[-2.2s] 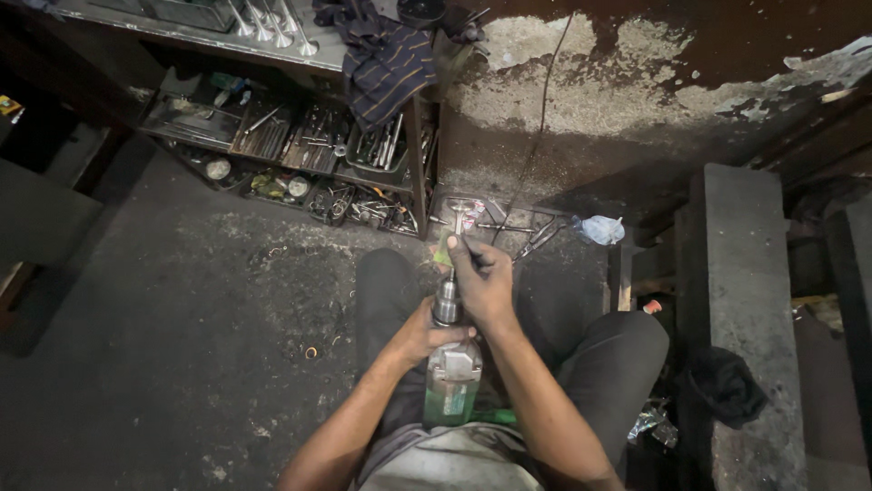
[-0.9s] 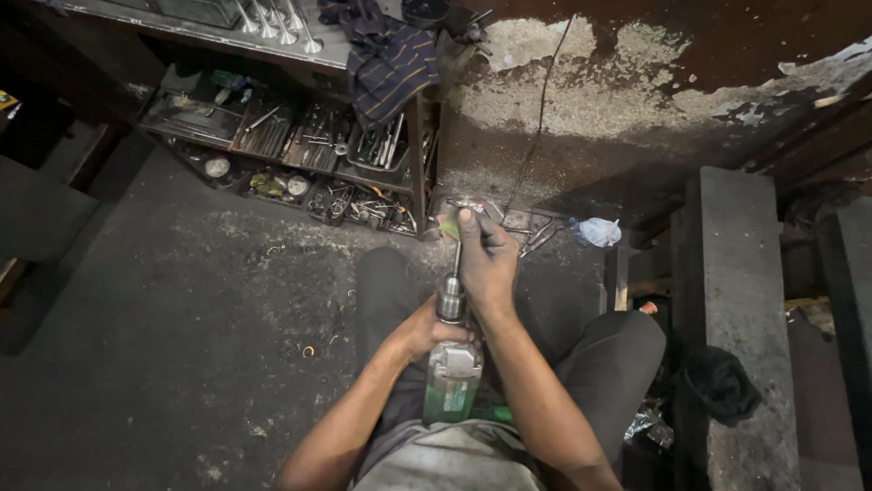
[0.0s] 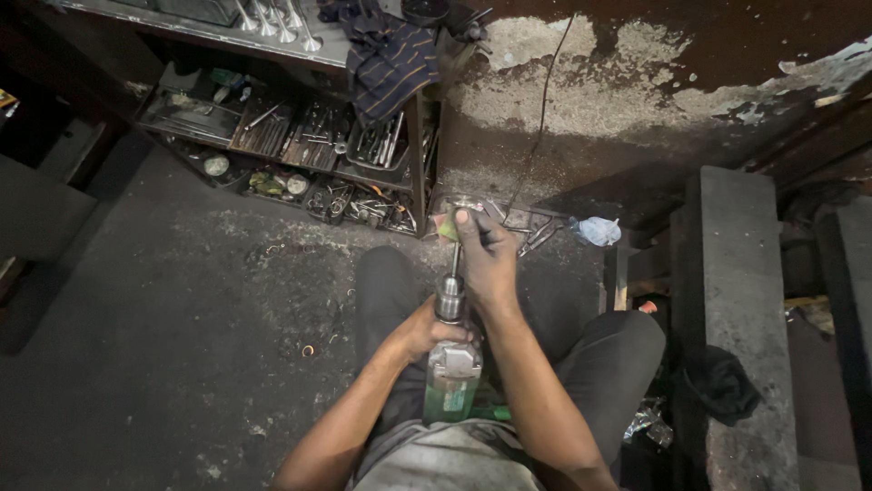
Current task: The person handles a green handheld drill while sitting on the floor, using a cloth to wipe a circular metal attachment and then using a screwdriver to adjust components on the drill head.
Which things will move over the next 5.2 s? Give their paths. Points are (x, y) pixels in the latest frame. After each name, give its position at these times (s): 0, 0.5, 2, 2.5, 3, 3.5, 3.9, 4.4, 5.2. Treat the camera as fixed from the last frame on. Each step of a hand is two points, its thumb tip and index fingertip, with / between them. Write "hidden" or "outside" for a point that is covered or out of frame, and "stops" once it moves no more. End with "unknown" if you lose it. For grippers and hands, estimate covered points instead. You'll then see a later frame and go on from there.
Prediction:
green electric drill: (454, 363) (456, 364) (453, 374) (465, 379) (464, 385) (463, 390) stops
metal engine valve: (456, 240) (459, 243) (463, 249) (480, 283) (478, 292) (479, 303) stops
small green sandpaper piece: (447, 225) (449, 235) (461, 224) (462, 256) (468, 260) (467, 274) (476, 264) (467, 281) (462, 271)
left hand: (466, 335)/(473, 322) (471, 338)/(474, 321) (467, 358)/(469, 329) (475, 377)/(483, 347) (473, 384)/(483, 350) (472, 392)/(483, 350) stops
right hand: (461, 214)/(446, 214) (461, 225)/(450, 231) (474, 238)/(458, 218) (470, 271)/(449, 250) (474, 279)/(452, 268) (470, 297)/(460, 285) (449, 282)/(472, 290) (469, 296)/(461, 293) (443, 287)/(454, 280)

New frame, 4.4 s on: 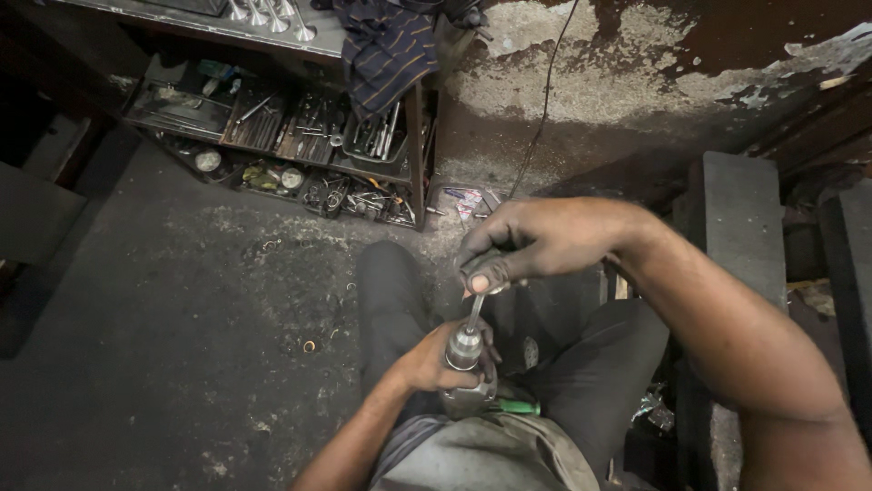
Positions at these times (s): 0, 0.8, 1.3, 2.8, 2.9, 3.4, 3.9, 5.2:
metal engine valve: (480, 299) (479, 295) (476, 304) (470, 315) (472, 320) (473, 322) (478, 320) (481, 336)
small green sandpaper piece: (473, 273) (467, 263) (467, 278) (480, 273) (480, 277) (478, 280) (467, 281) (467, 298)
left hand: (477, 384)/(487, 344) (477, 384)/(486, 346) (476, 388)/(486, 351) (474, 396)/(484, 357) (474, 398)/(483, 360) stops
right hand: (476, 289)/(467, 285) (449, 279)/(459, 272) (478, 295)/(460, 287) (475, 307)/(460, 308) (475, 314)/(458, 309) (475, 316)/(466, 307) (456, 311)/(477, 313) (458, 329)/(462, 323)

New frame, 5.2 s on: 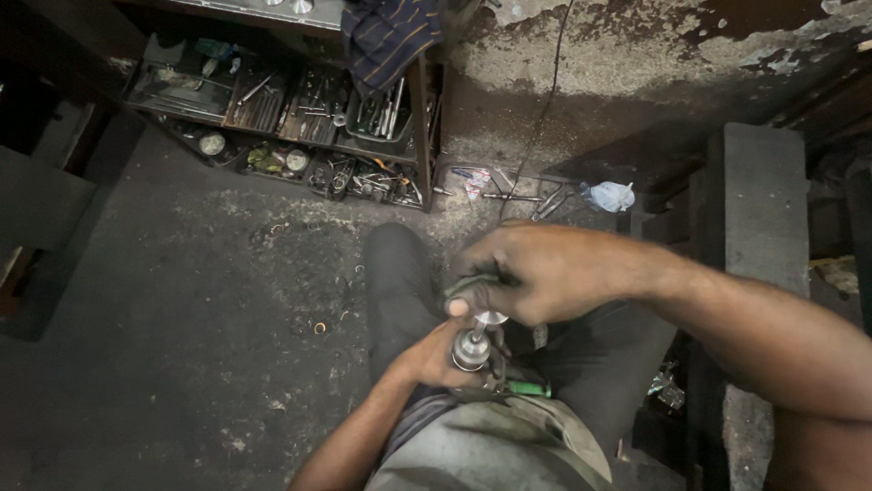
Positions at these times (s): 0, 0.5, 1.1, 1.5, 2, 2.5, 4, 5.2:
metal engine valve: (488, 319) (479, 291) (471, 257) (476, 254) (486, 267) (487, 267) (494, 276) (486, 285)
small green sandpaper piece: (471, 284) (477, 250) (450, 283) (500, 243) (485, 244) (488, 244) (478, 247) (466, 260)
left hand: (484, 386)/(499, 343) (482, 377)/(493, 342) (477, 362)/(483, 311) (479, 359)/(491, 326) (483, 360)/(494, 333) (484, 360)/(496, 333) (484, 365)/(496, 335) (480, 368)/(492, 331)
right hand: (462, 317)/(467, 310) (502, 257)/(469, 258) (460, 274)/(452, 271) (499, 252)/(498, 227) (490, 256)/(484, 238) (491, 258)/(483, 239) (487, 270)/(480, 261) (477, 281)/(459, 261)

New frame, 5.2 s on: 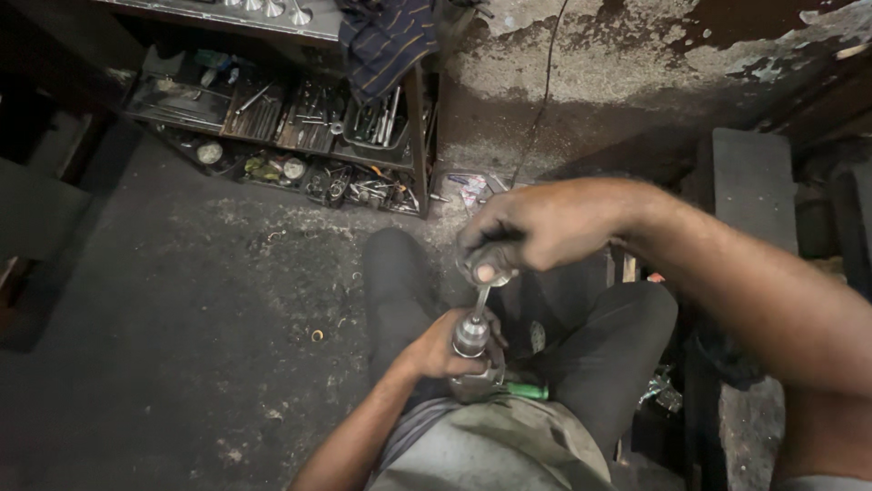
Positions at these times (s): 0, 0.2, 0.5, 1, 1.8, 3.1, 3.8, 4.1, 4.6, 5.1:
green electric drill: (474, 368) (472, 367) (471, 365) (469, 351) (473, 343) (473, 347) (473, 350) (472, 351) (475, 353) (468, 349)
metal engine valve: (486, 288) (484, 280) (481, 279) (466, 250) (476, 208) (479, 220) (477, 224) (474, 225) (457, 238) (452, 230)
small green sandpaper piece: (470, 261) (478, 243) (486, 235) (500, 220) (483, 209) (492, 194) (491, 199) (489, 199) (760, 261) (736, 271)
left hand: (482, 370)/(494, 333) (481, 366)/(493, 331) (482, 364)/(491, 330) (479, 346)/(487, 315) (482, 323)/(481, 289) (485, 329)/(490, 304) (485, 333)/(489, 308) (484, 333)/(488, 307) (483, 345)/(486, 313) (477, 333)/(475, 300)
right hand: (482, 280)/(463, 263) (463, 261)/(460, 245) (459, 263)/(464, 256) (484, 244)/(466, 228) (473, 213)/(469, 233) (495, 212)/(481, 187) (494, 221)/(484, 186) (482, 217)/(477, 186) (737, 266)/(741, 270) (513, 379)/(506, 371)

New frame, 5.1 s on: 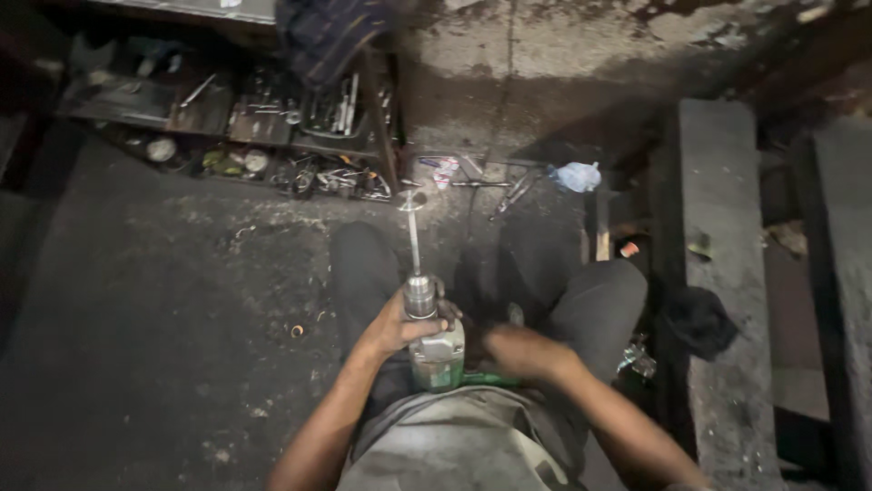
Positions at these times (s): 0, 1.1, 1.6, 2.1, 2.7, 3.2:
left hand: (443, 328)/(440, 294) (444, 327)/(443, 294) (435, 323)/(432, 289) (438, 312)/(435, 302) (442, 302)/(430, 295) (444, 288)/(432, 283)
right hand: (486, 367)/(479, 360) (473, 350)/(477, 307) (411, 304)/(404, 284) (414, 357)/(432, 292) (404, 362)/(429, 295) (408, 353)/(420, 308)

